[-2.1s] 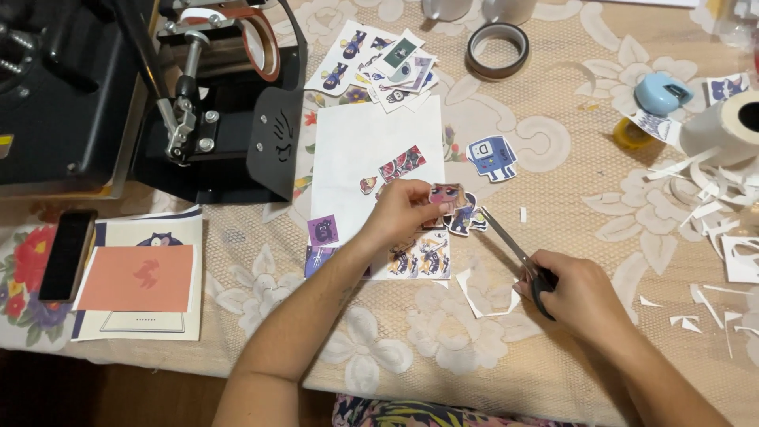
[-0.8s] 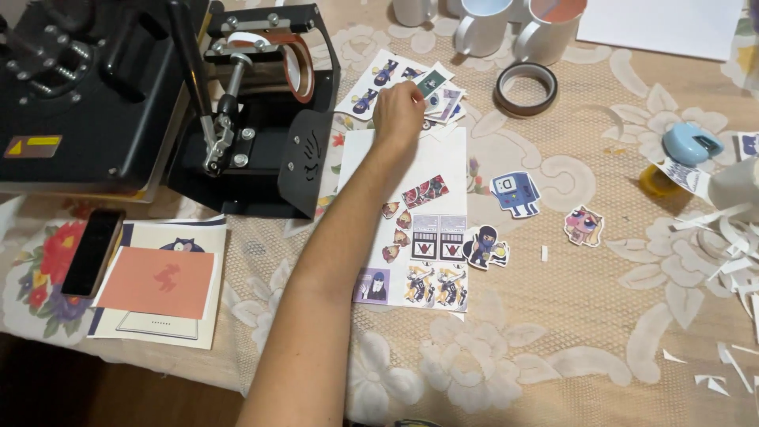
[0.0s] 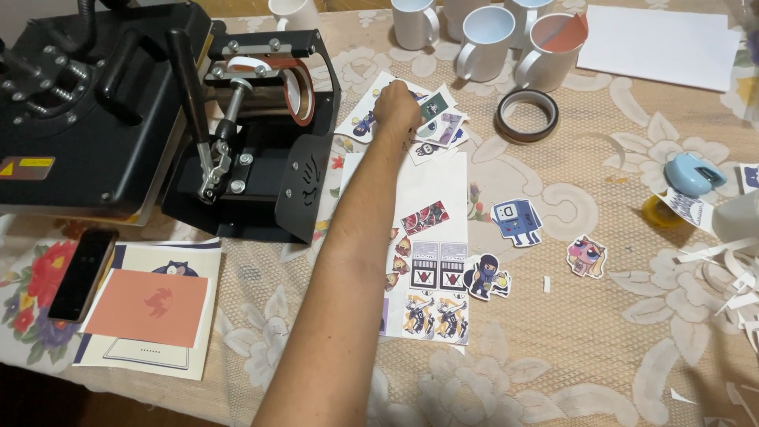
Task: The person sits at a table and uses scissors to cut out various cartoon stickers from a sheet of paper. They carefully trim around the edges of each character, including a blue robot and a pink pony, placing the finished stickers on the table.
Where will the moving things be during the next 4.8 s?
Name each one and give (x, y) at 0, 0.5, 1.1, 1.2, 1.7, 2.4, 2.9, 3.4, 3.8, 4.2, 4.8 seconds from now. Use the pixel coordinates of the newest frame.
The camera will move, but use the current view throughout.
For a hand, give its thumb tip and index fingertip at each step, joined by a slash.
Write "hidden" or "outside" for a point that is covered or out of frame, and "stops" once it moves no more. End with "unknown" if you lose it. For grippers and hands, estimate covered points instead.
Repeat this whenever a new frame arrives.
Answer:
black-handled scissors: hidden hidden (750, 264) (742, 256) (668, 336) (616, 347) (615, 347) (615, 345) (613, 340) stops
dark green rectangular sticker: (432, 108) (450, 104) (599, 330) (592, 321) (618, 321) (636, 384) (632, 376) (638, 378) (636, 372) (637, 380) (642, 385)
left hand: (416, 121)/(408, 107) (443, 130)/(437, 120) (597, 299)/(599, 273) (599, 303)/(598, 271) (572, 260)/(520, 246) (609, 294)/(582, 328) (613, 299)/(587, 334) (628, 306)/(601, 352) (619, 300)/(593, 336) (615, 301)/(579, 337) (616, 298)/(569, 340)

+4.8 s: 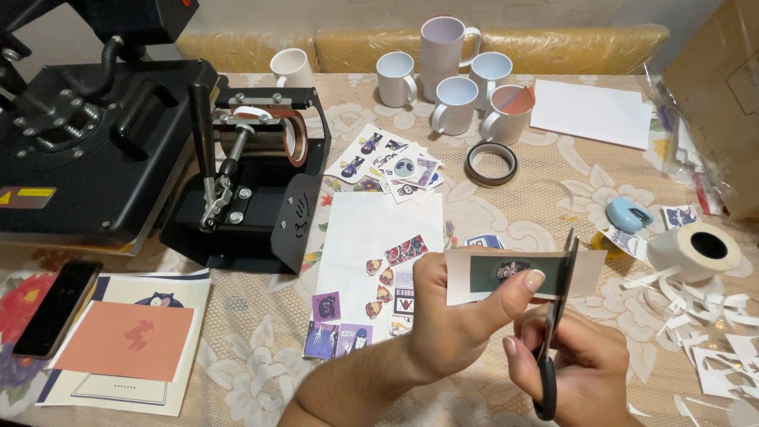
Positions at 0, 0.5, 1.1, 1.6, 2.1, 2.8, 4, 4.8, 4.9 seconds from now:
black-handled scissors: (553, 325) (554, 329) (620, 376) (748, 388) (696, 326) (546, 337) (546, 331) stops
dark green rectangular sticker: (517, 274) (520, 281) (606, 321) (581, 326) (556, 294) (499, 262) (504, 273) stops
left hand: (537, 274)/(509, 309) (545, 283)/(521, 317) (627, 326)/(616, 339) (606, 340)/(598, 320) (555, 305)/(547, 295) (520, 266)/(506, 275) (527, 279)/(517, 295) stops
right hand: (506, 337)/(528, 354) (510, 340)/(530, 355) (572, 381)/(591, 405) (641, 359)/(678, 378) (595, 309)/(643, 331) (500, 347)/(527, 351) (499, 353)/(527, 363) stops

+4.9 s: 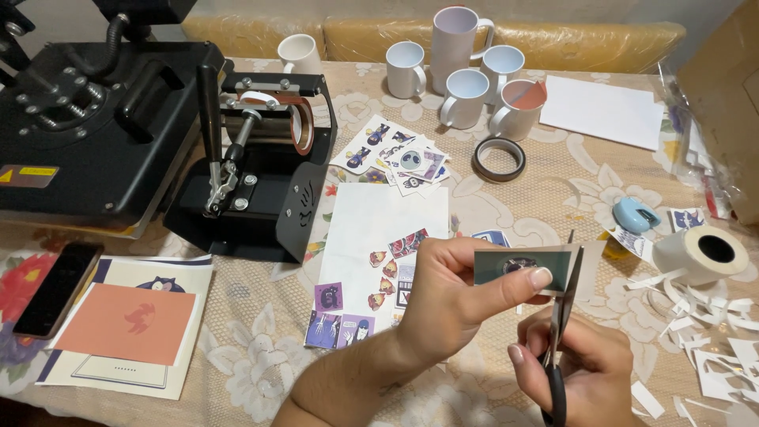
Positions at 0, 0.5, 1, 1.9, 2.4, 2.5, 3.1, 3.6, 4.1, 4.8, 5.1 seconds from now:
black-handled scissors: (557, 326) (556, 326) (556, 326) (559, 329) (616, 370) (627, 380) outside (698, 313) (553, 326) stops
dark green rectangular sticker: (522, 267) (521, 267) (521, 269) (524, 273) (594, 307) (610, 317) (638, 331) (571, 286) (524, 261) stops
left hand: (545, 277)/(534, 290) (544, 277)/(534, 289) (544, 277)/(533, 290) (549, 283)/(537, 296) (618, 321)/(613, 319) (631, 329)/(630, 324) (657, 347)/(645, 324) (575, 308)/(558, 305) (529, 274)/(512, 285) (528, 279)/(504, 299) (531, 280)/(513, 299)
right hand: (511, 345)/(537, 359) (511, 345)/(538, 361) (511, 343)/(536, 360) (513, 342)/(533, 357) (575, 375)/(594, 399) (587, 384)/(604, 406) (677, 393)/(688, 419) (594, 317)/(631, 336) (502, 347)/(528, 341) stops

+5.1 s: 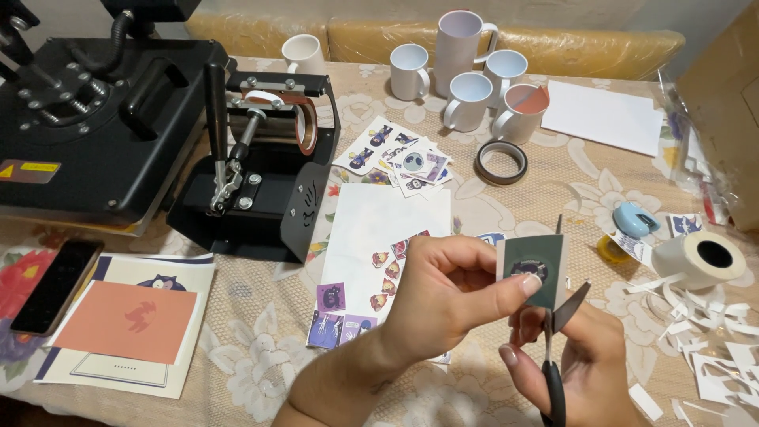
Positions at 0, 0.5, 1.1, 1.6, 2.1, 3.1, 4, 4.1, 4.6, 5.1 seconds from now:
left hand: (536, 283)/(519, 302) (537, 284)/(519, 303) (534, 283)/(519, 298) (533, 283)/(516, 297) (532, 283)/(513, 296) stops
right hand: (506, 347)/(526, 342) (505, 345)/(525, 342) (506, 344)/(529, 346) (506, 341)/(530, 347) (505, 339)/(528, 347) (506, 334)/(526, 346) stops

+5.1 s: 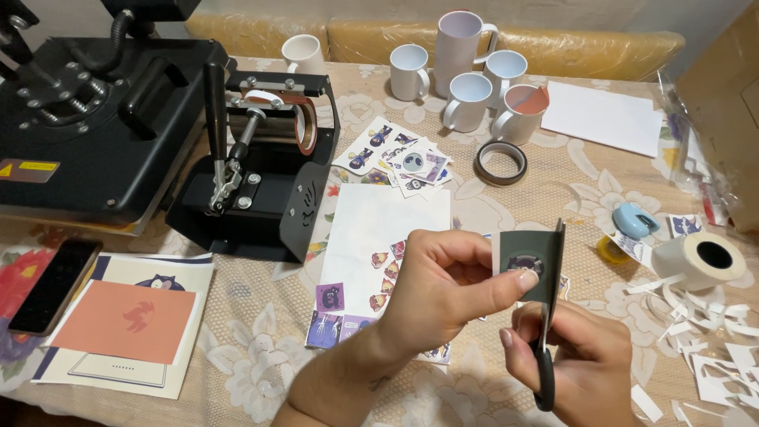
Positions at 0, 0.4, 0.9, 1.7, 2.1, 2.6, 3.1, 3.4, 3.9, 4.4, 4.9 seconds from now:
black-handled scissors: (548, 317) (560, 326) (688, 341) (516, 297) (513, 291) (700, 309) (594, 334) (552, 339) (549, 325) stops
dark green rectangular sticker: (524, 266) (529, 273) (556, 304) (492, 245) (488, 246) (480, 241) (528, 269) (526, 264) (533, 265) stops
left hand: (531, 279)/(506, 295) (534, 287)/(516, 295) (570, 316)/(576, 296) (484, 246)/(483, 240) (483, 248)/(480, 241) (474, 243)/(470, 237) (531, 271)/(516, 278) (534, 268)/(514, 278) (539, 267)/(524, 281) (539, 267)/(521, 281) (537, 268)/(530, 273)
right hand: (503, 329)/(526, 349) (512, 332)/(533, 349) (590, 320)/(634, 347) (508, 323)/(514, 319) (511, 315)/(522, 319) (694, 351)/(683, 322) (547, 352)/(571, 340) (506, 355)/(528, 358) (507, 343)/(531, 349) stops

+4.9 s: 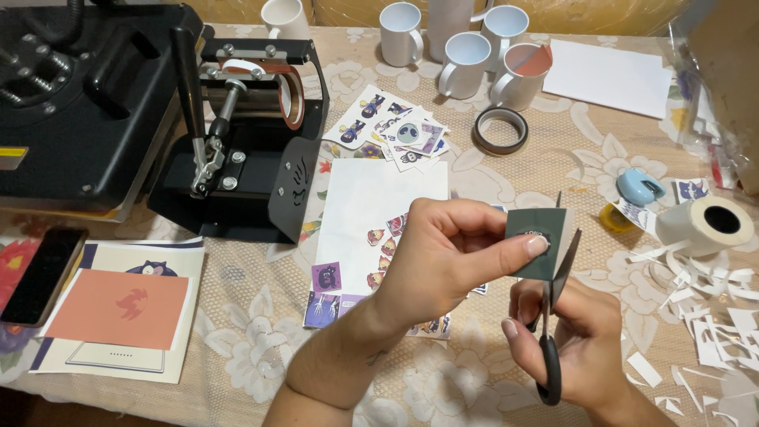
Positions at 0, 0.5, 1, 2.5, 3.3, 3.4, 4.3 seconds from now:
left hand: (538, 245)/(531, 251) (539, 246)/(526, 254) (537, 245)/(524, 255) (533, 246)/(514, 259) (532, 246)/(498, 266) (532, 247)/(497, 265) (528, 251)/(537, 217)

